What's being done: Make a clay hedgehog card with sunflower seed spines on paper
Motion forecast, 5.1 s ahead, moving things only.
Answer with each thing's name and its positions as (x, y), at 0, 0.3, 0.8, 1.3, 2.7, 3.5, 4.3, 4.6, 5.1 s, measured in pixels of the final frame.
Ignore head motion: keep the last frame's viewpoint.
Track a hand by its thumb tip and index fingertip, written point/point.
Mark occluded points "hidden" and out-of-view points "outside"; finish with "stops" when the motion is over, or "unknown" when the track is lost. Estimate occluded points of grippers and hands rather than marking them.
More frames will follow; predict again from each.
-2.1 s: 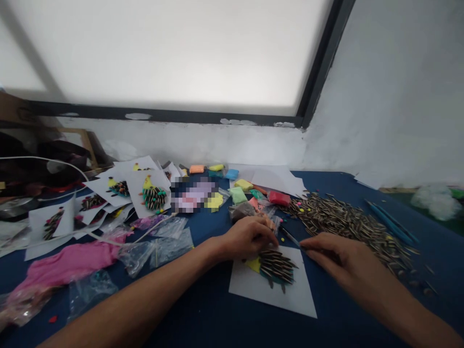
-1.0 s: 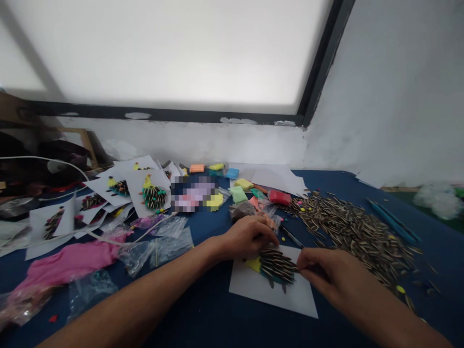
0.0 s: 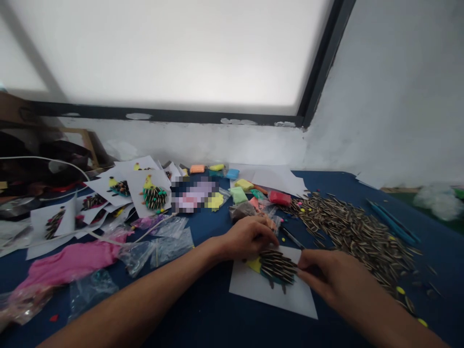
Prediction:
right hand: (304, 270)/(304, 280) (329, 248)/(329, 258) (324, 241)/(319, 245) (324, 238)/(316, 238) (311, 277)/(313, 288) (303, 277)/(308, 290) (321, 256)/(327, 267) (339, 243)/(335, 251) (332, 245)/(325, 247)

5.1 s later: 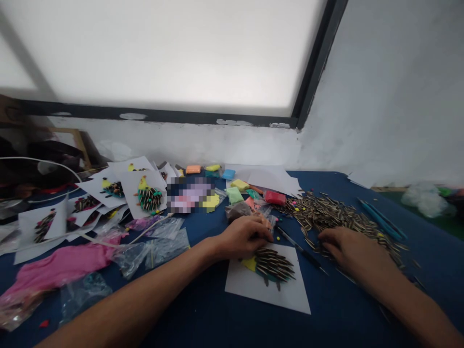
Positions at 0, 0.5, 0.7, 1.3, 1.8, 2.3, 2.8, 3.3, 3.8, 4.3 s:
striped sunflower seed: hidden hidden (306, 242) (303, 246) (297, 263) (299, 256) (296, 269) (289, 271) (285, 270) (284, 270)
left hand: (266, 241)/(274, 244) (267, 241)/(273, 244) (267, 241)/(274, 245) (265, 245)/(267, 246) (260, 236)/(258, 240) stops
right hand: (325, 242)/(318, 245) (321, 238)/(319, 240) (311, 242)/(307, 248) (304, 246)/(301, 253) (300, 263)/(296, 267) (300, 260)/(287, 252) (297, 272)/(293, 274) (297, 273)/(298, 284) (293, 272)/(296, 283) (291, 266)/(294, 282)

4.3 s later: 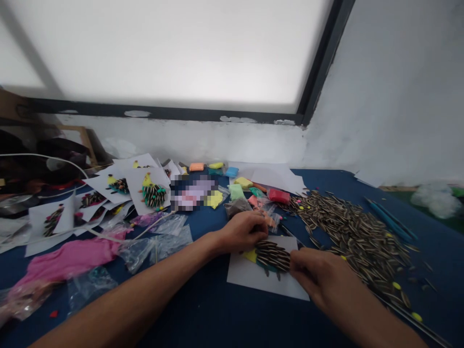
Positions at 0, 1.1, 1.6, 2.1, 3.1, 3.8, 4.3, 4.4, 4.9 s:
left hand: (262, 234)/(263, 240) (262, 235)/(265, 240) (263, 234)/(266, 240) (261, 239)/(266, 245) (250, 224)/(258, 215) (250, 223)/(258, 214) (250, 223)/(258, 213) (251, 223)/(262, 213) (257, 229)/(269, 225)
right hand: (295, 265)/(298, 281) (314, 246)/(313, 250) (315, 243)/(309, 240) (319, 243)/(312, 243) (295, 236)/(289, 240) (340, 245)/(329, 253) (364, 289)/(364, 300) (350, 282)/(346, 294) (336, 265)/(326, 277)

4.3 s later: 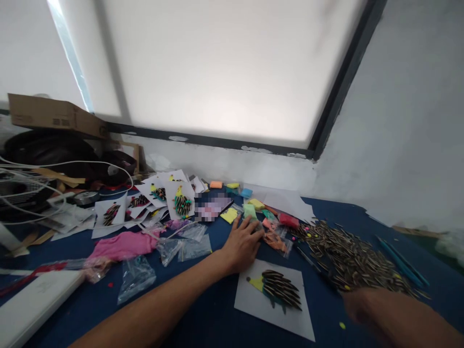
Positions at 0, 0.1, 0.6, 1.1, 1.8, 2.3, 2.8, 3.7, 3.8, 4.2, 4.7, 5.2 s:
clear bag of orange clay scraps: (278, 242) (278, 242) (278, 242) (279, 242) (276, 249) (278, 251) (278, 250) (291, 242) (301, 239) (302, 233) (280, 239) hidden
clear bag of coral-pink clay: (268, 224) (268, 224) (268, 224) (268, 224) (268, 224) (268, 224) (268, 224) (268, 224) (268, 224) (284, 231) (273, 218) (289, 240)
left hand: (259, 241)/(267, 233) (260, 241)/(270, 233) (265, 248)/(276, 246) (265, 249)/(276, 246) (256, 235)/(265, 229) (248, 231)/(255, 218) (252, 237)/(258, 222) (259, 238)/(267, 228) (265, 241)/(276, 231) (275, 233)/(276, 240) (271, 213)/(264, 215) (272, 239)/(281, 234)
right hand: (362, 319)/(360, 328) (347, 308)/(343, 319) (335, 292)/(326, 303) (289, 245)/(284, 251) (297, 248)/(290, 249) (294, 247)/(287, 244) (290, 254)/(290, 255) (302, 239)/(298, 237) (311, 237)/(305, 236) (309, 238)/(302, 226) (291, 251)/(278, 240) (289, 234)/(284, 250)

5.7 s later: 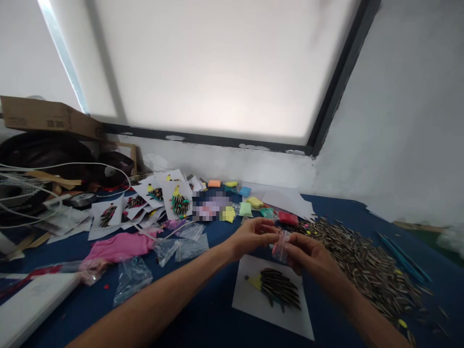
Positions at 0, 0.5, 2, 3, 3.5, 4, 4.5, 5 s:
clear bag of coral-pink clay: (282, 246) (285, 240) (284, 246) (275, 250) (275, 250) (272, 259) (272, 250) (271, 249)
left hand: (284, 234)/(276, 227) (285, 235)/(281, 244) (287, 233)/(285, 238) (286, 233)/(278, 236) (284, 235)/(279, 238) (281, 228)/(274, 234) (280, 229)/(274, 234) (285, 229)/(278, 223)
right hand: (281, 241)/(283, 253) (284, 239)/(288, 248) (291, 234)/(287, 239) (281, 239)/(281, 245) (276, 242)/(276, 245) (272, 245)/(268, 249) (275, 241)/(269, 240) (276, 242)/(271, 247)

